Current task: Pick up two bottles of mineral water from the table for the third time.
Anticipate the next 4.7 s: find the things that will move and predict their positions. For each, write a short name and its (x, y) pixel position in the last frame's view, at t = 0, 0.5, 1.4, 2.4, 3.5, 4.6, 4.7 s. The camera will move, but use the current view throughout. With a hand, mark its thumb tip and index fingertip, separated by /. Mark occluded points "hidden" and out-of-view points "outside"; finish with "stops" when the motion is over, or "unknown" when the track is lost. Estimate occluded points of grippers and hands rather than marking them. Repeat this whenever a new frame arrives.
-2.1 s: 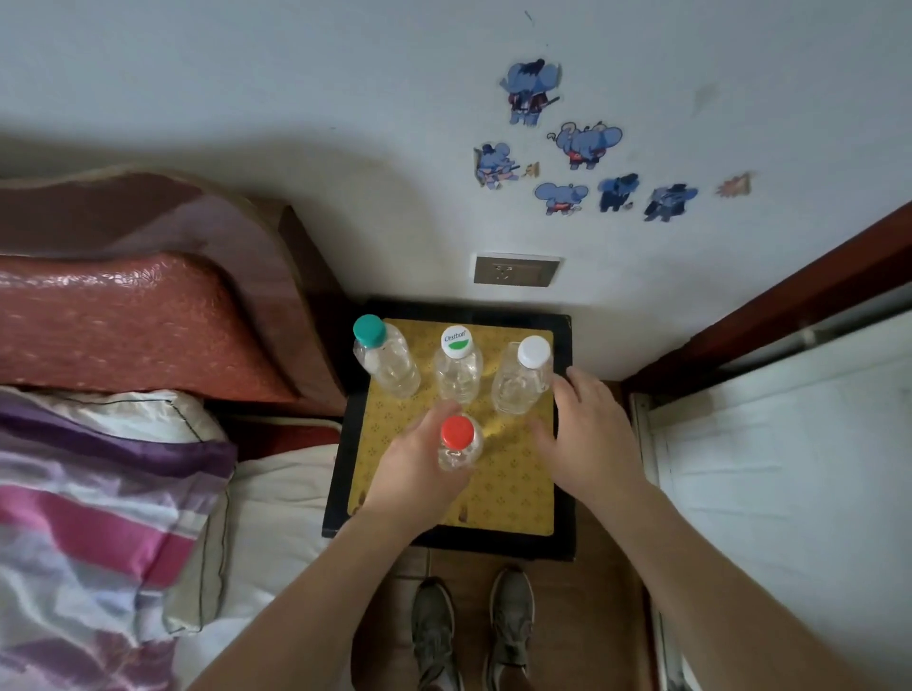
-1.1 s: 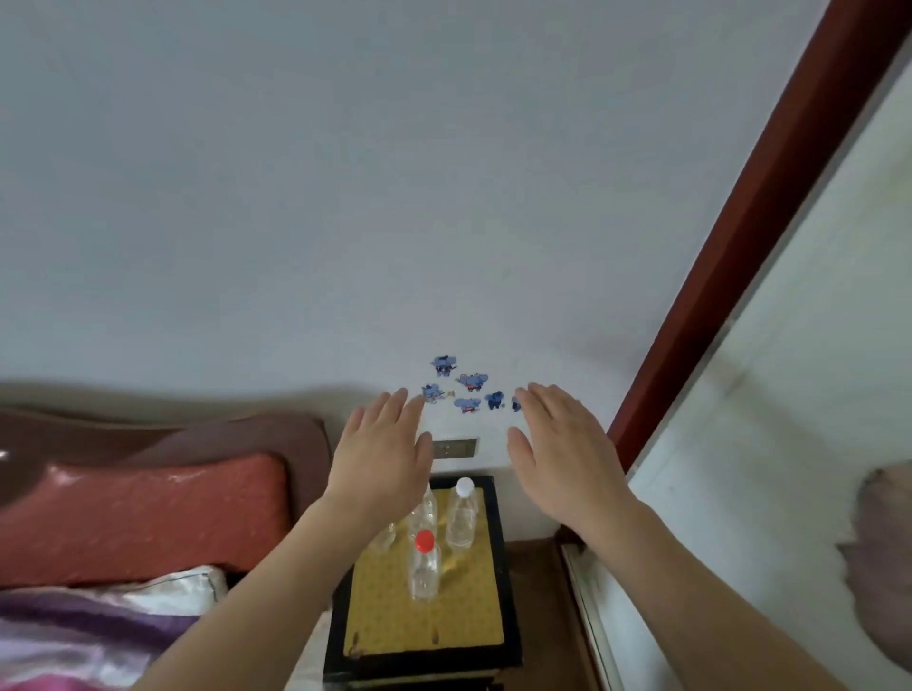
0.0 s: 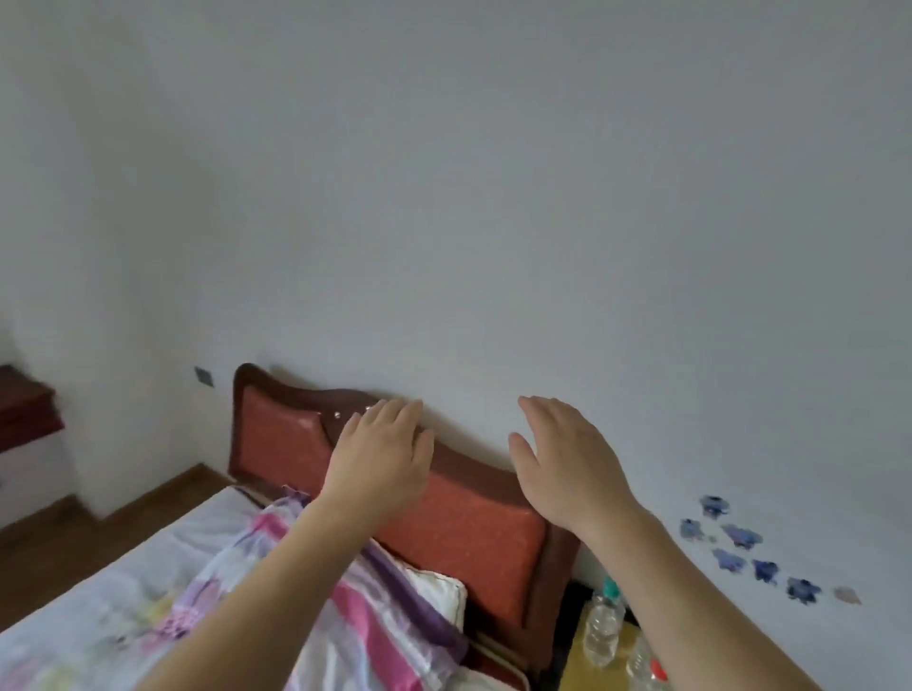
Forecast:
left hand: (425, 431)/(418, 403) outside unknown
right hand: (517, 429)/(522, 398) (103, 525)/(104, 469) unknown

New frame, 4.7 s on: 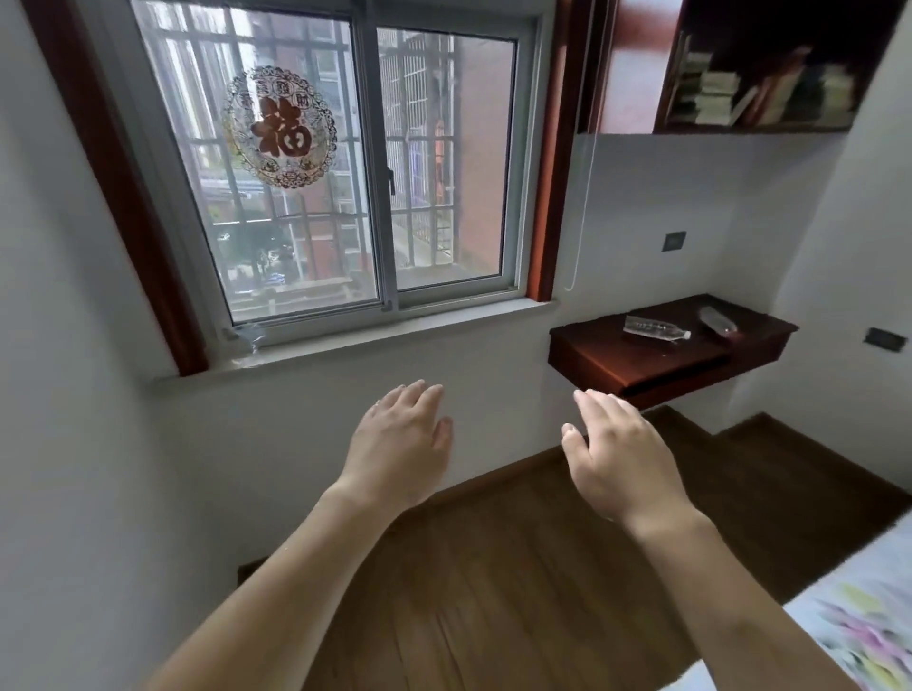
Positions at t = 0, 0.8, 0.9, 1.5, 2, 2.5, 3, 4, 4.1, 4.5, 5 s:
ribbed clear bottle with white cap: (656, 329) (656, 329) (656, 329) (656, 329) (656, 329) (656, 329) (656, 329) (656, 329) (656, 329) (680, 311) (696, 301)
left hand: (447, 410)/(442, 376) (606, 275)/(608, 269) (627, 271)/(629, 268) (706, 254)/(704, 248) (709, 263)/(702, 259) (708, 292)/(696, 289) (704, 298)/(692, 295) (671, 331)/(670, 318) (669, 335)/(670, 322) (690, 313)/(683, 304) (702, 300)/(691, 292)
right hand: (568, 425)/(577, 390) (678, 300)/(695, 290) (697, 295)/(715, 286) (772, 260)/(783, 254) (759, 272)/(766, 268) (736, 323)/(742, 322) (739, 321)/(740, 319) (728, 291)/(730, 287) stops

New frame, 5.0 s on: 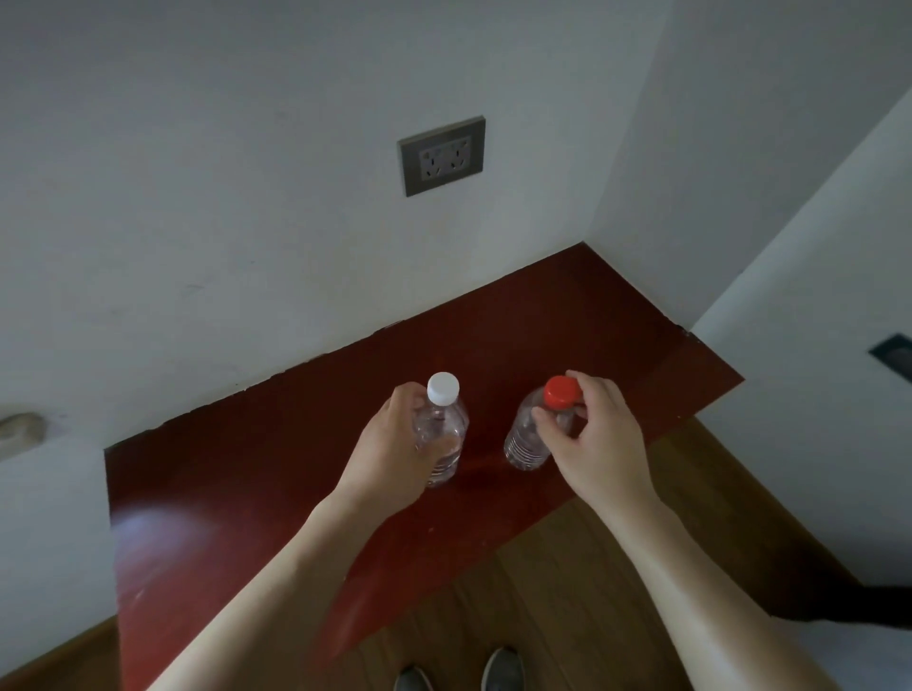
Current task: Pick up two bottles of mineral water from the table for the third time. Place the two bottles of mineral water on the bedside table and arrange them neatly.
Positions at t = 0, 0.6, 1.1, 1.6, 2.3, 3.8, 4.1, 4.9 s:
ribbed clear bottle with white cap: (440, 430) (425, 433) (421, 421) outside hidden hidden hidden hidden
ribbed clear bottle with red cap: (540, 425) (541, 424) (539, 392) (296, 386) hidden hidden hidden hidden
left hand: (454, 434)/(433, 394) (446, 462)/(418, 400) (445, 448)/(413, 405) (63, 551)/outside unknown
right hand: (536, 413)/(563, 374) (522, 439)/(539, 411) (515, 415)/(537, 371) (200, 489)/(225, 368) unknown

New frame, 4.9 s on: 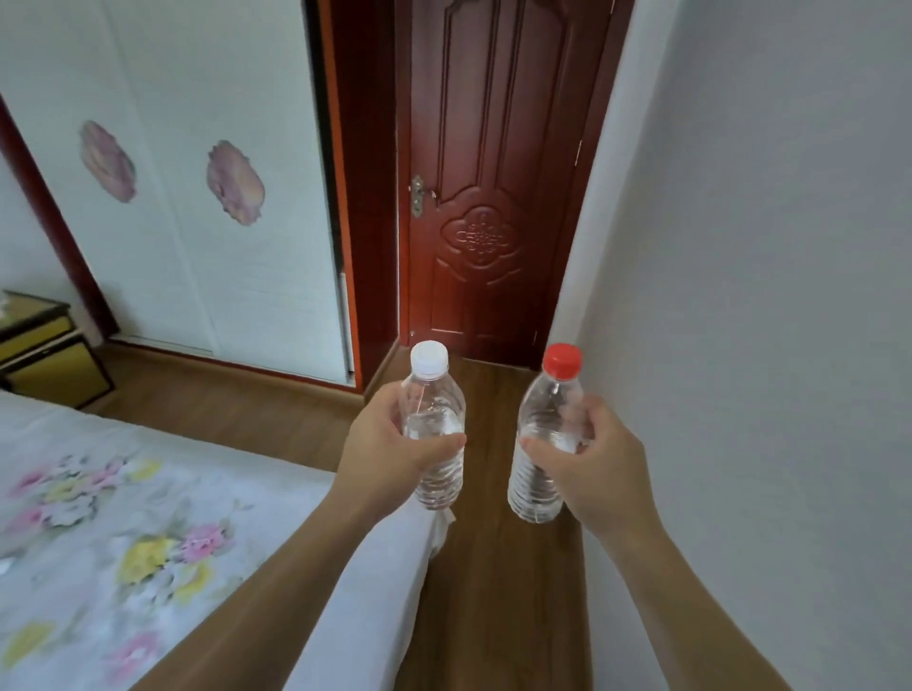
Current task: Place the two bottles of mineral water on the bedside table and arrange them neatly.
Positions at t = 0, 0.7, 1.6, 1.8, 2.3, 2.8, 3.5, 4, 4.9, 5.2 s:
ribbed clear bottle with white cap: (432, 426) (430, 248) (263, 201) (217, 193) (80, 184) outside outside outside stops
ribbed clear bottle with red cap: (547, 435) (478, 239) (294, 194) (248, 185) (120, 176) (28, 183) outside outside (6, 282) (6, 282)
left hand: (463, 432)/(433, 389) (445, 250)/(428, 236) (275, 200)/(251, 191) (230, 192)/(206, 185) (92, 182)/(68, 176) outside outside outside outside outside
right hand: (524, 434)/(551, 403) (468, 243)/(478, 227) (289, 192)/(285, 180) (244, 184)/(240, 172) (115, 177)/(111, 163) (22, 182)/(16, 171) outside outside (19, 272)/(9, 265) outside

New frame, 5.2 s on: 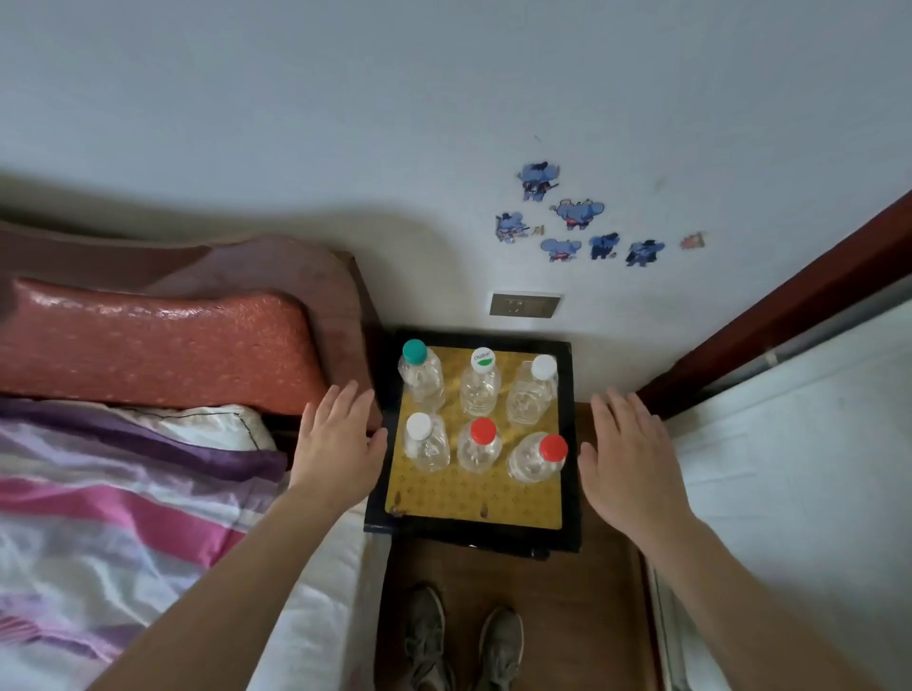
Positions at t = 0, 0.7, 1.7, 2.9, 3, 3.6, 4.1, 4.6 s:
clear bottle with teal cap: (422, 376) (422, 376) (442, 372) (437, 370) (435, 370) (440, 372) (439, 371) (432, 367)
clear bottle with white and green cap: (480, 383) (480, 383) (462, 366) (472, 369) stops
clear bottle with white cap: (533, 390) (533, 390) (533, 390) (510, 381) (507, 379) (507, 375) (509, 373) (514, 371)
left hand: (379, 427)/(366, 388) (394, 352)/(389, 314) (427, 355)/(444, 334) (425, 354)/(439, 333) (422, 353)/(437, 331) (424, 361)/(443, 336) (428, 364)/(440, 329) (428, 408)/(428, 361)
right hand: (584, 443)/(598, 396) (496, 365)/(504, 321) (464, 356)/(457, 337) (512, 359)/(512, 349) (508, 358)/(507, 345) (506, 355)/(509, 338) (507, 358)/(513, 335) (492, 403)/(496, 365)

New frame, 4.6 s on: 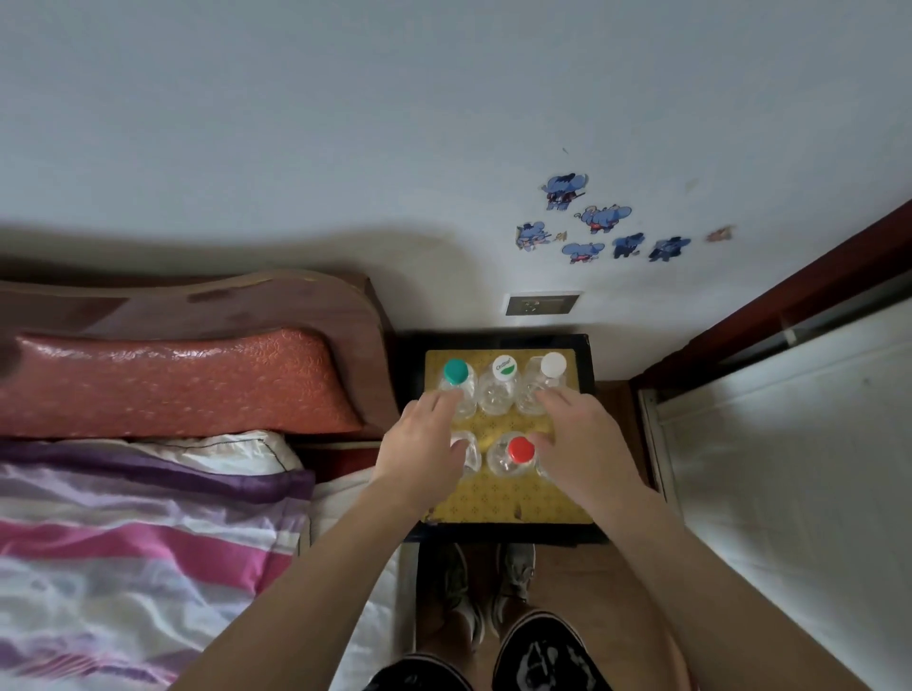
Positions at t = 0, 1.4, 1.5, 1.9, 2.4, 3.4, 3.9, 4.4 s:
slim clear bottle with red cap: (512, 454) (499, 426) stops
ribbed clear bottle with white cap: (467, 453) (466, 427) stops
ribbed clear bottle with red cap: (573, 451) (573, 451) (573, 451) (568, 459) (558, 444) (547, 424) stops
left hand: (465, 434)/(460, 385) (458, 420)/(468, 389) (459, 420)/(470, 389) (455, 424)/(471, 400) (454, 424)/(465, 412) (465, 423)/(470, 392) (460, 424)/(465, 418) (466, 422)/(471, 394)
right hand: (531, 426)/(531, 385) (503, 419)/(497, 391) (503, 423)/(499, 386) (577, 463)/(579, 432) (569, 442)/(566, 430) (556, 428)/(549, 400) stops

